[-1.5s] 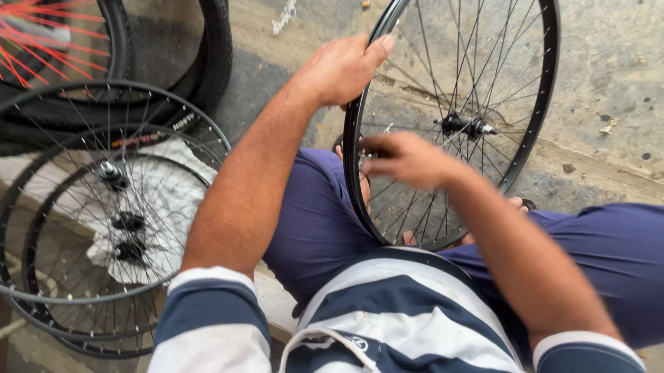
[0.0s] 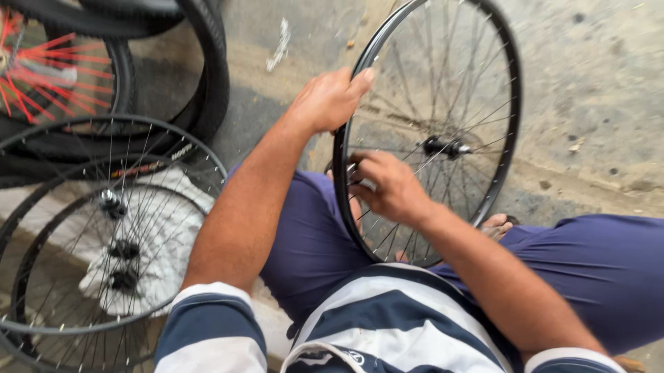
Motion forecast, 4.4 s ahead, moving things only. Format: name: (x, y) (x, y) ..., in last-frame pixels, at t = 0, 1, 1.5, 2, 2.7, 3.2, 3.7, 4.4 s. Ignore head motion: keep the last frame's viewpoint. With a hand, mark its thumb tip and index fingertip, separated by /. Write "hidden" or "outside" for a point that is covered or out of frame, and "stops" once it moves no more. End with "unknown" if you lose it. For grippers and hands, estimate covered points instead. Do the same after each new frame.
black spoked bicycle wheel: (438, 145) (465, 97) (449, 131) (439, 147) (433, 144) stops
small round metal spoke wrench: (354, 173) outside (445, 117) (348, 158) (343, 173) (337, 179) (337, 187) (338, 176)
left hand: (375, 76)/(351, 87) (424, 111)/(382, 33) (372, 175)/(366, 120) (359, 214)/(337, 170) (365, 56)/(350, 63) (360, 61)/(341, 62) stops
right hand: (351, 187)/(358, 174) outside (435, 142)/(448, 122) (354, 158)/(349, 155) (343, 193)/(341, 169) (329, 180)/(330, 158) (335, 193)/(338, 177) (339, 190)/(337, 168)

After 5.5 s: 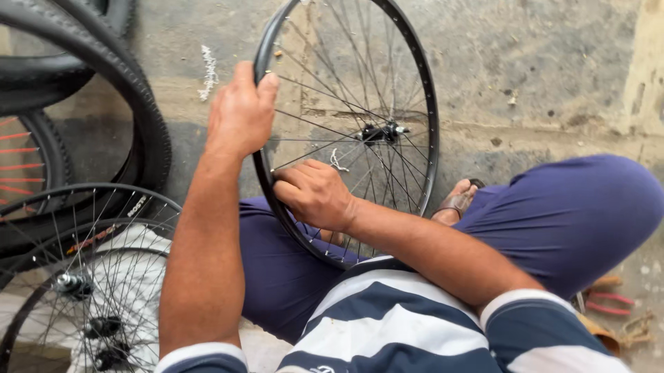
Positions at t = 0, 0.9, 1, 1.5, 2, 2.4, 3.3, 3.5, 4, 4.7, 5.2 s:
small round metal spoke wrench: hidden (300, 196) (298, 195) (298, 191) (297, 187) (301, 196) hidden hidden (307, 194) (309, 202) (312, 203)
left hand: (271, 77)/(254, 79) (282, 71)/(262, 74) (282, 71)/(261, 74) (280, 73)/(260, 77) (280, 68)/(262, 73) (285, 69)/(265, 72) (290, 84)/(276, 60) (298, 81)/(273, 61) (290, 90)/(271, 82) (292, 89)/(271, 83) (285, 100)/(283, 105)
right hand: (289, 201)/(285, 194) (294, 193)/(284, 171) (295, 192)/(292, 176) (299, 199)/(294, 189) (293, 206)/(293, 182) (298, 195)/(289, 175) (322, 224)/(316, 216) (332, 236)/(329, 227) (310, 201)/(306, 192) (314, 214)/(309, 194) (311, 212)/(309, 194)

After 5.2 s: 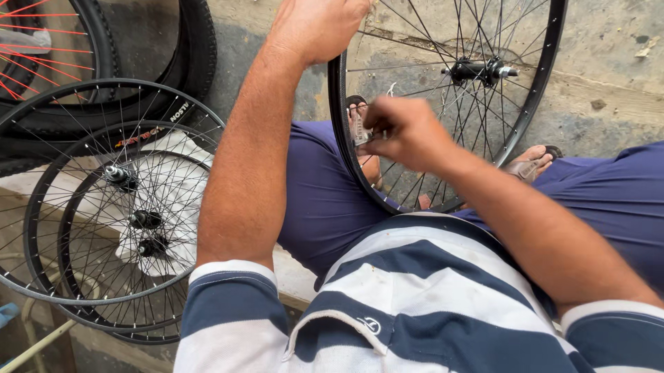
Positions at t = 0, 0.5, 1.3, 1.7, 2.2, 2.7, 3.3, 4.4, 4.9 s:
black spoked bicycle wheel: (467, 70) (468, 72) (467, 68) (468, 65) (465, 56) (471, 50) (472, 51) (470, 62) (473, 57)
small round metal spoke wrench: (364, 137) (361, 140) (370, 137) (366, 133) (361, 121) (365, 117) (370, 112) (363, 129) (378, 99)
left hand: (357, 3)/(352, 10) outside/(356, 5) outside outside outside outside outside outside outside
right hand: (361, 146)/(363, 126) (358, 146)/(361, 129) (368, 144)/(369, 126) (367, 147)/(351, 121) (359, 128)/(355, 103) (352, 117)/(356, 102) (360, 129)/(344, 100) (368, 140)/(359, 124) (383, 116)/(381, 100)

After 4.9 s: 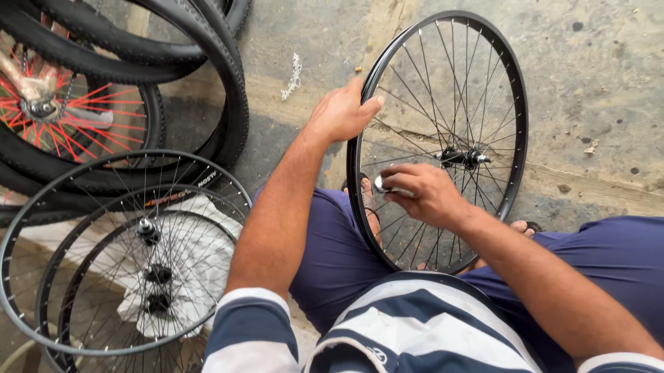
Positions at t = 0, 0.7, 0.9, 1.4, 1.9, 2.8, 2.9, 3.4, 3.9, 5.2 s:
small round metal spoke wrench: (381, 183) (369, 199) (369, 196) (369, 197) (371, 197) (369, 201) (373, 202) (370, 199) hidden (372, 200)
left hand: (381, 98)/(361, 91) (379, 104)/(358, 99) (378, 105)/(358, 100) (379, 105)/(358, 99) (381, 106)/(360, 97) (380, 107)/(360, 97) (381, 107)/(360, 96) (383, 106)/(361, 97) (384, 90)/(372, 64) (381, 117)/(360, 103)
right hand: (385, 197)/(383, 184) (371, 209)/(367, 192) (372, 206)/(373, 186) (369, 208)/(366, 188) (367, 210)/(371, 193) (367, 197)/(371, 187) (368, 211)/(370, 192) (369, 210)/(362, 193) (372, 212)/(370, 204) (367, 212)/(356, 192)

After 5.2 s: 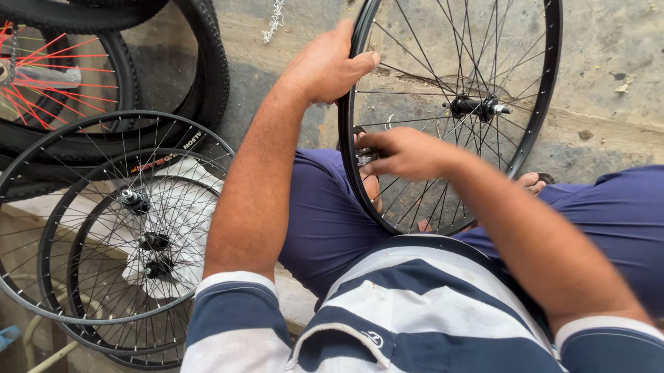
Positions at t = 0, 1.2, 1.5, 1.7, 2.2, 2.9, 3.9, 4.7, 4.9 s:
small round metal spoke wrench: (366, 156) (372, 157) (369, 156) (368, 161) (369, 152) (369, 152) (365, 159) (372, 169) (368, 166)
left hand: (375, 55)/(351, 38) (388, 36)/(358, 47) (383, 39)/(355, 48) (384, 39)/(355, 49) (384, 19)/(362, 31) (371, 10)/(360, 48) (372, 53)/(355, 48) (373, 57)/(358, 45) (377, 53)/(360, 43)
right hand: (361, 169)/(349, 147) (366, 158)/(370, 140) (369, 171)/(362, 146) (364, 163)/(369, 150) (368, 174)/(362, 149) (367, 172)/(356, 155) (369, 168)/(367, 158) (377, 177)/(371, 151) (376, 182)/(380, 169)

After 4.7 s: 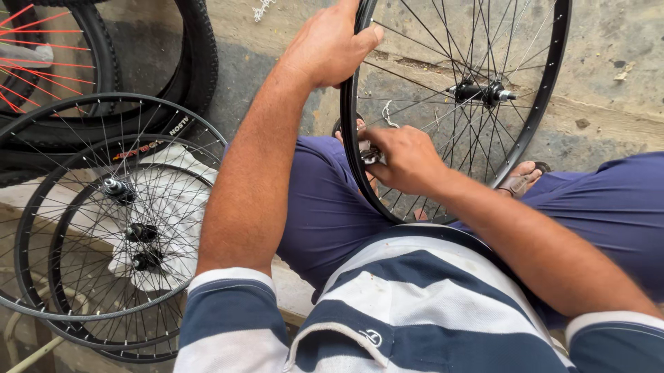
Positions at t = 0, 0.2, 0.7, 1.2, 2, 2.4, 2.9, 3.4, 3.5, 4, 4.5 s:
left hand: (374, 34)/(357, 22) (379, 31)/(360, 19) (379, 33)/(359, 19) (380, 31)/(363, 12) (382, 25)/(360, 10) (384, 26)/(362, 4) outside (387, 26)/(359, 20) (375, 30)/(351, 48) (381, 30)/(356, 34) (378, 33)/(355, 19)
right hand: (375, 164)/(369, 136) (375, 169)/(379, 155) (370, 162)/(368, 141) (368, 158)/(369, 135) (380, 168)/(385, 151) (370, 169)/(361, 148) (378, 175)/(380, 162) (383, 165)/(382, 152) (369, 159)/(368, 151) (369, 170)/(368, 147) (375, 149)/(371, 146)

